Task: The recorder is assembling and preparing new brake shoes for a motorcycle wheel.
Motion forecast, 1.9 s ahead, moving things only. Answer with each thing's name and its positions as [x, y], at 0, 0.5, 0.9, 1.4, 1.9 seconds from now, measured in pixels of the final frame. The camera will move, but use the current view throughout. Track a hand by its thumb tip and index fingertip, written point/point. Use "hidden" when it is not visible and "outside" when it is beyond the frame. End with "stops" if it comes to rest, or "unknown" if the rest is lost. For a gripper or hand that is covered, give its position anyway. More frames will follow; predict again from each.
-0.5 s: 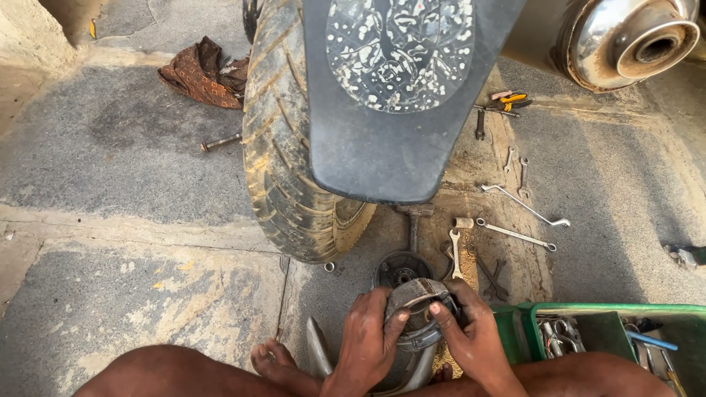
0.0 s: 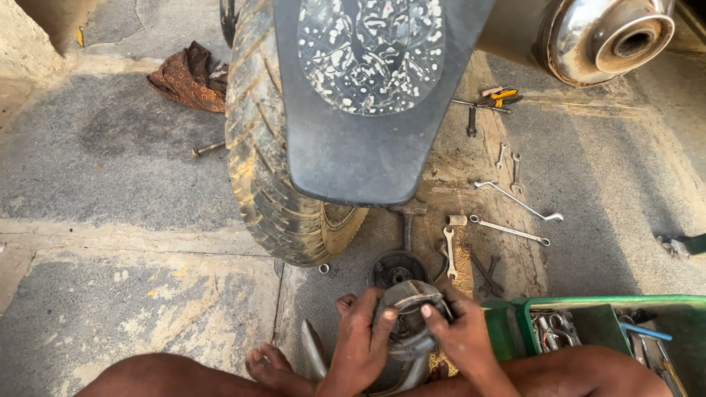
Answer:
left hand: [392, 306]/[390, 305] [382, 303]/[390, 309] [381, 298]/[388, 306] [407, 310]/[397, 304] [409, 315]/[403, 307]

